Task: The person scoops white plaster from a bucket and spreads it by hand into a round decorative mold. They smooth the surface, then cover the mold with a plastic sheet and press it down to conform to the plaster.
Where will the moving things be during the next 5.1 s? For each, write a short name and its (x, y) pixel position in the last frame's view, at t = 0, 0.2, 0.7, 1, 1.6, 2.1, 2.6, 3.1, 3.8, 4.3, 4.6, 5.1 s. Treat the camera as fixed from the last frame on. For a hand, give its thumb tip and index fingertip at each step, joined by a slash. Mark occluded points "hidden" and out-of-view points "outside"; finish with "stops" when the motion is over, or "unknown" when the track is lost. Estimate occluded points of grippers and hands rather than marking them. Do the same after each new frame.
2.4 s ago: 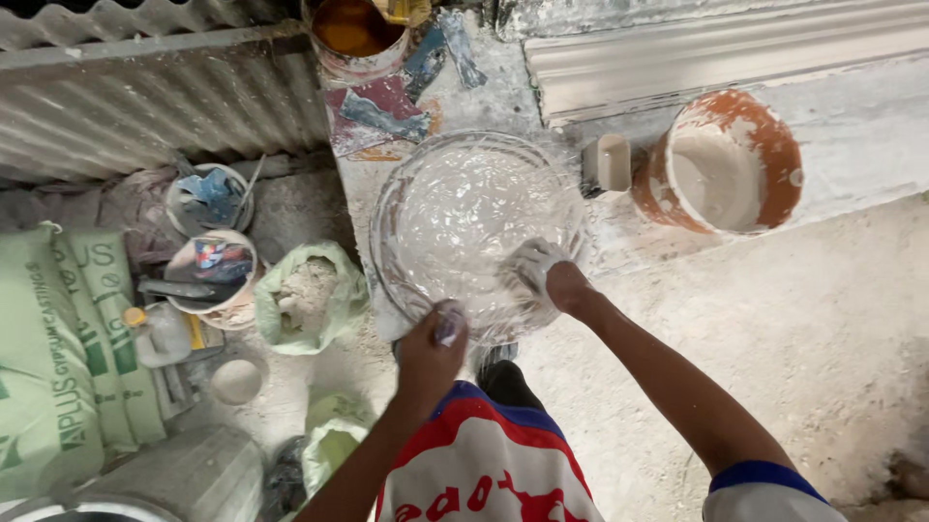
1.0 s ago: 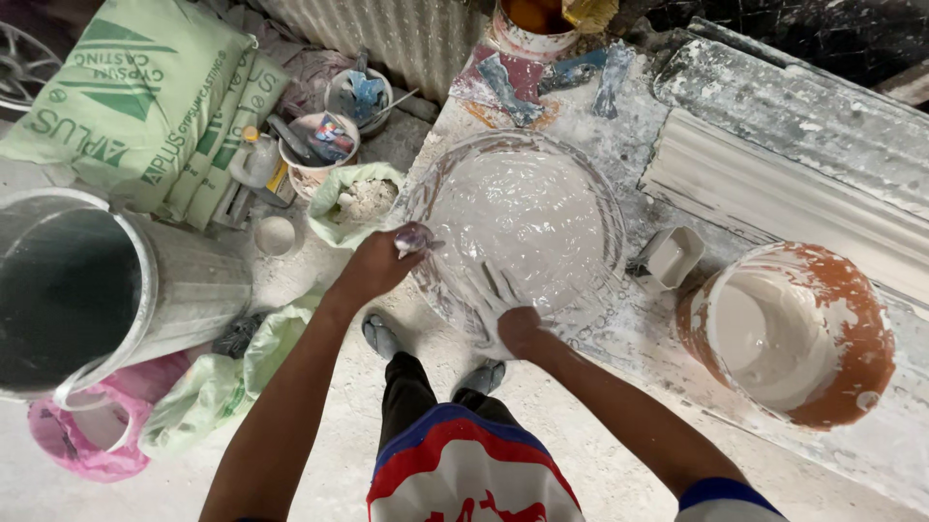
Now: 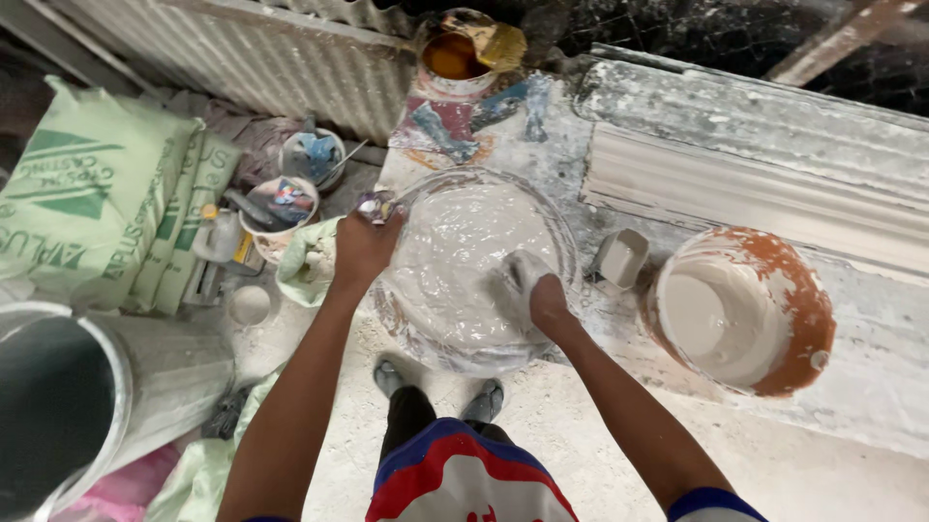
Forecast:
purple-handled knife: (377, 207) (440, 175) (563, 190) (588, 242) (558, 227) (572, 302) (549, 311) (571, 288) (519, 324) (412, 243) (397, 262) (397, 274)
left hand: (400, 211)/(390, 207) (445, 183)/(436, 164) (546, 187)/(543, 190) (568, 227)/(582, 222) (555, 219)/(559, 226) (573, 278)/(584, 287) (547, 297)/(560, 311) (574, 274)/(593, 282) (512, 312)/(535, 328) (432, 247)/(435, 236) (417, 266)/(420, 252) (414, 274)/(418, 260)
right hand: (504, 270)/(508, 267) (536, 259)/(527, 257) (590, 350)/(597, 345) (563, 361)/(563, 351) (572, 342)/(568, 334) (576, 333)/(571, 320) (577, 333)/(573, 325) (575, 346)/(575, 323) (585, 336)/(584, 320) (528, 286)/(559, 254) (503, 253)/(536, 223) (477, 228)/(503, 199)

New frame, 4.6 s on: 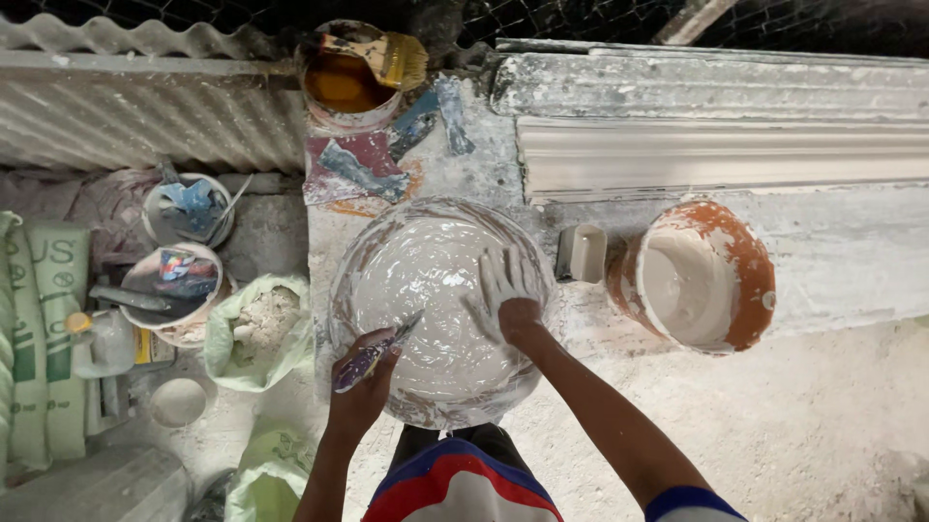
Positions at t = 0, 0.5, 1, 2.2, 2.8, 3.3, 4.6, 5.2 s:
purple-handled knife: (373, 355) (384, 370) (409, 364) (426, 443) (463, 444) (422, 404) (395, 403) (397, 393)
left hand: (397, 352)/(393, 333) (398, 363)/(395, 345) (424, 360)/(424, 342) (470, 440)/(453, 436) (498, 449)/(483, 442) (462, 411)/(452, 412) (441, 432)/(435, 420) (438, 423)/(431, 416)
right hand: (468, 294)/(487, 252) (429, 272)/(443, 233) (496, 321)/(503, 276) (505, 409)/(478, 363) (517, 378)/(483, 337) (530, 372)/(505, 324) (543, 310)/(509, 287) (506, 411)/(475, 356)

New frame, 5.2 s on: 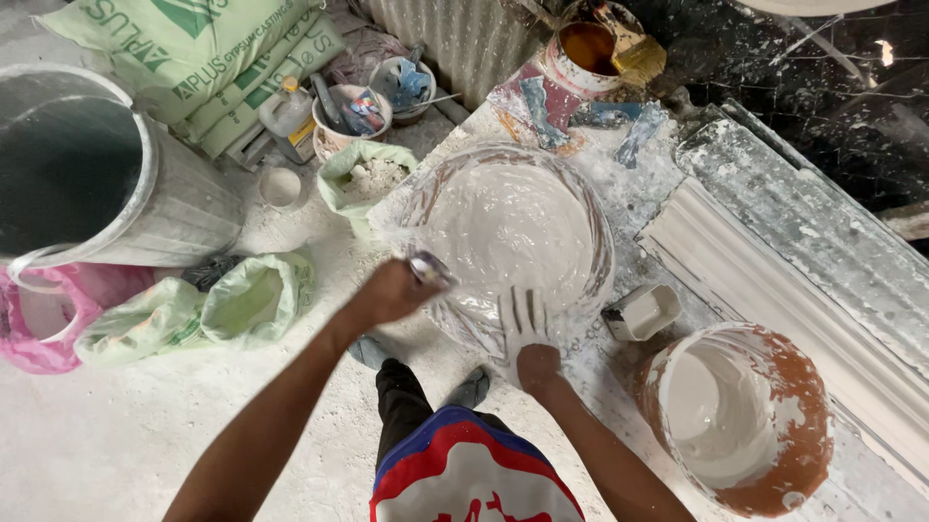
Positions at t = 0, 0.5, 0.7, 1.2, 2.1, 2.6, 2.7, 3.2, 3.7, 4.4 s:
purple-handled knife: (428, 270) (420, 264) (462, 311) (405, 230) (601, 141) (605, 167) stops
left hand: (440, 283)/(438, 283) (429, 271)/(432, 269) (481, 312)/(479, 311) (416, 236)/(427, 217) (597, 142)/(610, 130) (561, 157)/(574, 138) (461, 171)/(463, 146) (391, 250)/(391, 251) (397, 252)/(393, 244) (396, 260)/(391, 250)
right hand: (483, 355)/(505, 290) (542, 341)/(520, 289) (537, 344)/(543, 289) (498, 355)/(522, 289) (565, 366)/(570, 344) (560, 351)/(574, 329) (532, 332)/(547, 302) (432, 291)/(427, 246) (423, 269)/(417, 226) (512, 218)/(513, 219)

